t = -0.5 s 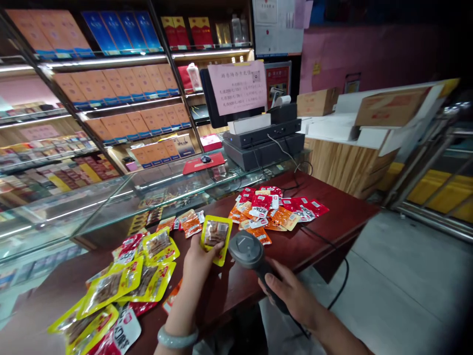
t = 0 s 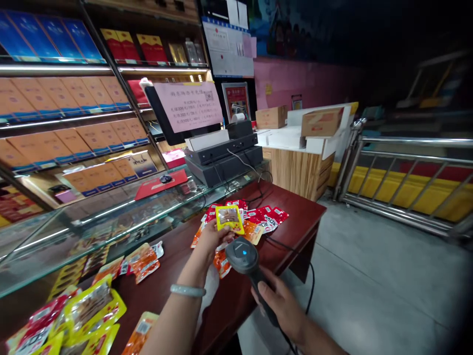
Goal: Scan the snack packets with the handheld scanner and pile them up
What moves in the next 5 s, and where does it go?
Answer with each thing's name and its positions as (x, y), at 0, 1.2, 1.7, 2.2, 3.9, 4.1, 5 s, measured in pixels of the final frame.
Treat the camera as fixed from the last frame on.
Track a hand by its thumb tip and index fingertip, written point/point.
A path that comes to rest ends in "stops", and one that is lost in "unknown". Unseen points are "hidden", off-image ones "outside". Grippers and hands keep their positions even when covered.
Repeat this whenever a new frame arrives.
handheld barcode scanner: (246, 263) (202, 317) (208, 303) (237, 278) (218, 291) (219, 290) (225, 281)
orange snack packet: (141, 333) (144, 336) (167, 299) (224, 233) (278, 209) stops
orange snack packet: (144, 262) (144, 262) (144, 262) (144, 262) (179, 269) (193, 268) (194, 261)
right hand: (259, 280)/(247, 266) (211, 339)/(208, 324) (219, 323)/(212, 314) (251, 296)/(237, 282) (229, 312)/(222, 297) (230, 310)/(222, 297) (236, 301)/(228, 286)

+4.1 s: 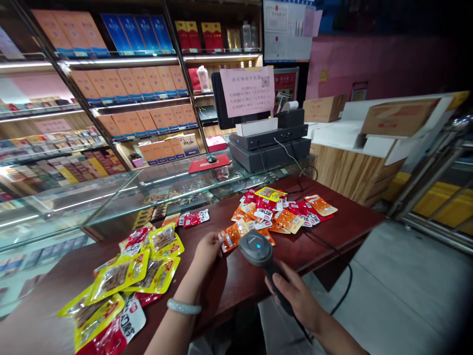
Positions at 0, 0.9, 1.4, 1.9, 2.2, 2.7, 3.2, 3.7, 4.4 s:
handheld barcode scanner: (262, 255) (267, 251) (285, 246) (280, 250) (276, 253) (266, 256) (259, 259) (262, 258) (298, 246)
orange snack packet: (234, 235) (237, 228) (278, 206) (307, 199) (307, 199) (307, 199) (307, 199) (307, 199) hidden
red snack packet: (194, 218) (194, 218) (194, 218) (194, 218) (195, 217) (216, 243) (225, 239) (231, 234) (309, 197)
left hand: (227, 239)/(221, 242) (231, 233)/(224, 240) (272, 209)/(264, 211) (253, 207)/(249, 204) (213, 219)/(201, 213) (216, 247)/(211, 233) (224, 247)/(216, 243) (235, 241)/(225, 238) (283, 205)/(276, 199)
right hand: (273, 272)/(261, 263) (279, 268)/(267, 257) (300, 265)/(283, 253) unknown

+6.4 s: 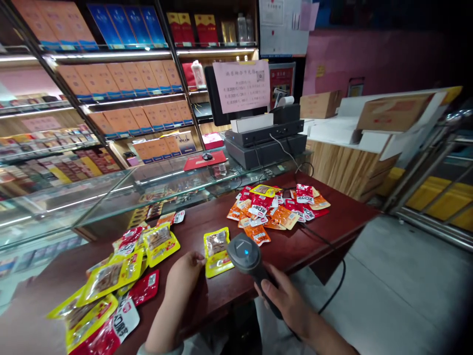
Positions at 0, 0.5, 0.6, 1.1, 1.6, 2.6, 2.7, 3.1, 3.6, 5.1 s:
handheld barcode scanner: (249, 260) (253, 259) (255, 259) (253, 258) (260, 255) (272, 251) (267, 253) (258, 254) (243, 251) (258, 246)
yellow snack packet: (217, 251) (228, 249) (228, 246) (226, 239) (243, 218) (291, 197) stops
orange snack packet: (166, 220) (166, 220) (166, 220) (166, 220) (166, 220) (166, 220) (166, 220) (187, 227) (222, 239) hidden
red snack packet: (178, 217) (178, 217) (178, 217) (178, 217) (178, 217) (178, 217) (180, 217) (185, 218) (226, 258) (234, 259)
yellow snack packet: (160, 243) (160, 243) (160, 243) (160, 243) (160, 243) (160, 243) (160, 243) (155, 241) (171, 259) (171, 259)
left hand: (202, 261)/(201, 261) (224, 251)/(213, 247) (225, 250)/(216, 243) (223, 244)/(213, 236) (239, 218)/(231, 221) (206, 225)/(198, 215) (196, 223)/(184, 215) (201, 223)/(189, 219) (214, 247)/(217, 233) unknown

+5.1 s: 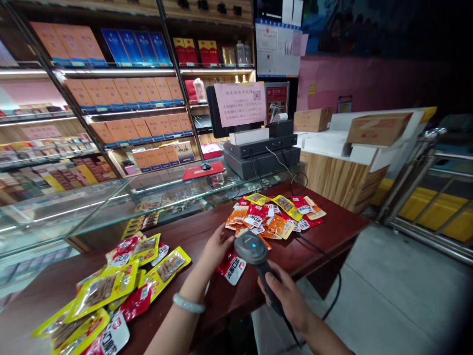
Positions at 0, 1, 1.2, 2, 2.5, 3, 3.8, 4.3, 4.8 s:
handheld barcode scanner: (255, 254) (257, 262) (257, 261) (254, 260) (249, 258) (253, 257) (259, 257) (273, 249) (267, 258)
red snack packet: (231, 267) (219, 251) (222, 251) (230, 242) (223, 242) (228, 239) (245, 230) (278, 214) (278, 214)
right hand: (267, 272)/(257, 264) (266, 279)/(258, 270) (266, 280)/(257, 271) (266, 276)/(256, 267) (260, 275)/(248, 265) (267, 275)/(254, 268) (273, 276)/(260, 265) (287, 266)/(275, 256) (276, 272)/(269, 266)

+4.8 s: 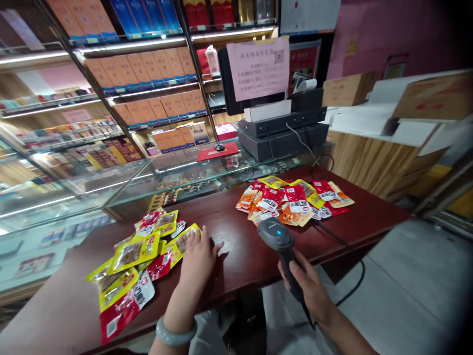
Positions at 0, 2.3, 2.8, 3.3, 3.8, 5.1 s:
handheld barcode scanner: (279, 243) hidden (278, 246) (246, 257) (241, 260) hidden
yellow snack packet: (185, 242) (274, 183) (240, 192) stops
red snack packet: (159, 266) (159, 266) (159, 266) (159, 269) (199, 259) (223, 226)
red snack packet: (127, 307) (127, 307) (127, 307) (127, 307) (148, 274) (166, 271)
left hand: (219, 242)/(207, 227) (279, 191)/(274, 185) (245, 216)/(242, 206) (189, 278)/(179, 262) (191, 259)/(193, 242) (222, 227)/(211, 228)

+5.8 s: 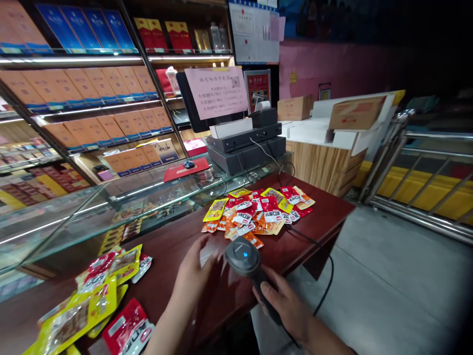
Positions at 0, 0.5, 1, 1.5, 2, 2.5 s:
handheld barcode scanner: (247, 263) (228, 284) (221, 297) (220, 300) (239, 279) (255, 262)
red snack packet: (129, 330) (134, 333) (175, 312) (179, 296) (186, 286) (239, 209)
left hand: (216, 252)/(208, 239) (165, 342)/(154, 318) (174, 329)/(159, 328) (180, 309)/(166, 310) (188, 297)/(174, 298) (237, 217)/(230, 214)
right hand: (262, 282)/(249, 270) (238, 304)/(234, 296) (233, 317)/(226, 304) (236, 322)/(227, 300) unknown

